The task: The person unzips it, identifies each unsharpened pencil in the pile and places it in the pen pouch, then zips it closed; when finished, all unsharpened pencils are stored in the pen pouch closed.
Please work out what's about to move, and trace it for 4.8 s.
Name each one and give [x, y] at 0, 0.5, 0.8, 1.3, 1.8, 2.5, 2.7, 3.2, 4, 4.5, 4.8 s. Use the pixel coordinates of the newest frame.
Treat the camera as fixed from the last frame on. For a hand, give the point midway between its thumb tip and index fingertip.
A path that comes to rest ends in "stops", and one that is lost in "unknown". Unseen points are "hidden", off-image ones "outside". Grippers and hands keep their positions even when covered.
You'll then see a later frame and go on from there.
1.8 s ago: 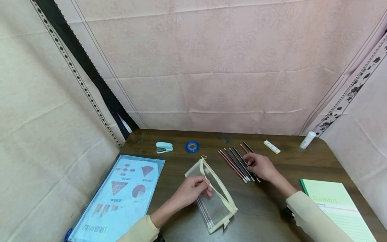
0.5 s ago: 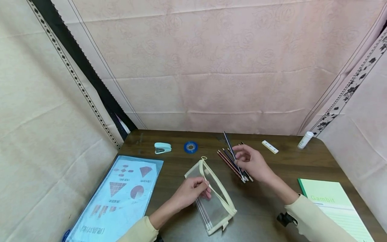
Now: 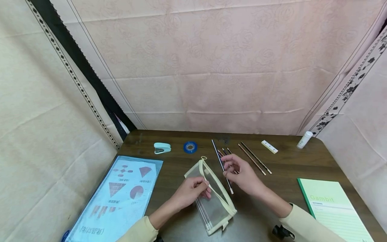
dark blue unsharpened pencil: [222, 166] [215, 178] [215, 184] [215, 185] [213, 188] hidden hidden hidden hidden hidden hidden
right hand: [221, 167] [216, 179] [215, 184] [216, 187] [215, 188] [218, 180] [220, 176] [233, 163] [249, 154] [254, 152] [254, 152]

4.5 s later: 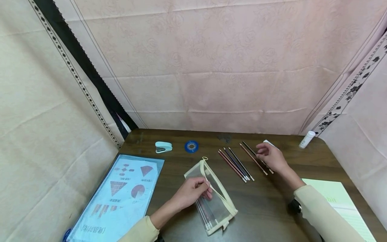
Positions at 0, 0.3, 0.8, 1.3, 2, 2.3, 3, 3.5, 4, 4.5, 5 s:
black striped unsharpened pencil: [258, 157] [258, 157] [258, 157] [259, 158] [260, 158] [260, 159] [260, 155] [253, 153] [244, 156] [232, 164] [221, 173]
right hand: [256, 151] [256, 152] [257, 153] [256, 154] [255, 156] [255, 155] [255, 151] [248, 150] [240, 152] [229, 160] [218, 171]

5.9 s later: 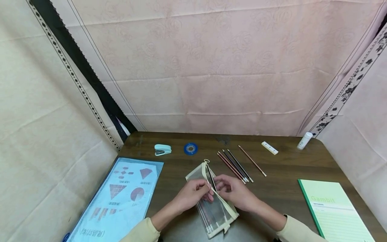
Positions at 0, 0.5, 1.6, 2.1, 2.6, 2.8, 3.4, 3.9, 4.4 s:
left hand: [211, 190] [211, 190] [212, 190] [213, 191] [213, 192] [210, 188] [206, 162] [208, 167] [206, 167]
right hand: [215, 187] [216, 187] [211, 163] [208, 160] [211, 160] [212, 160] [211, 161] [211, 161] [214, 165]

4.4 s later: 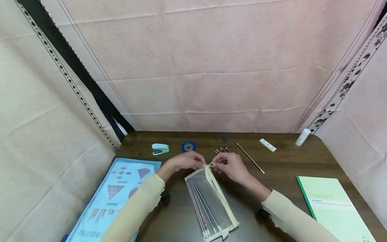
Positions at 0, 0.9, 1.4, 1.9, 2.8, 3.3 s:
mesh pen pouch with cream zipper: [211, 203] [209, 196] [211, 197] [217, 199] [211, 188] [206, 186]
left hand: [204, 166] [200, 159] [198, 159] [200, 161] [190, 158] [184, 159]
right hand: [212, 164] [215, 176] [219, 180] [221, 179] [228, 182] [233, 185]

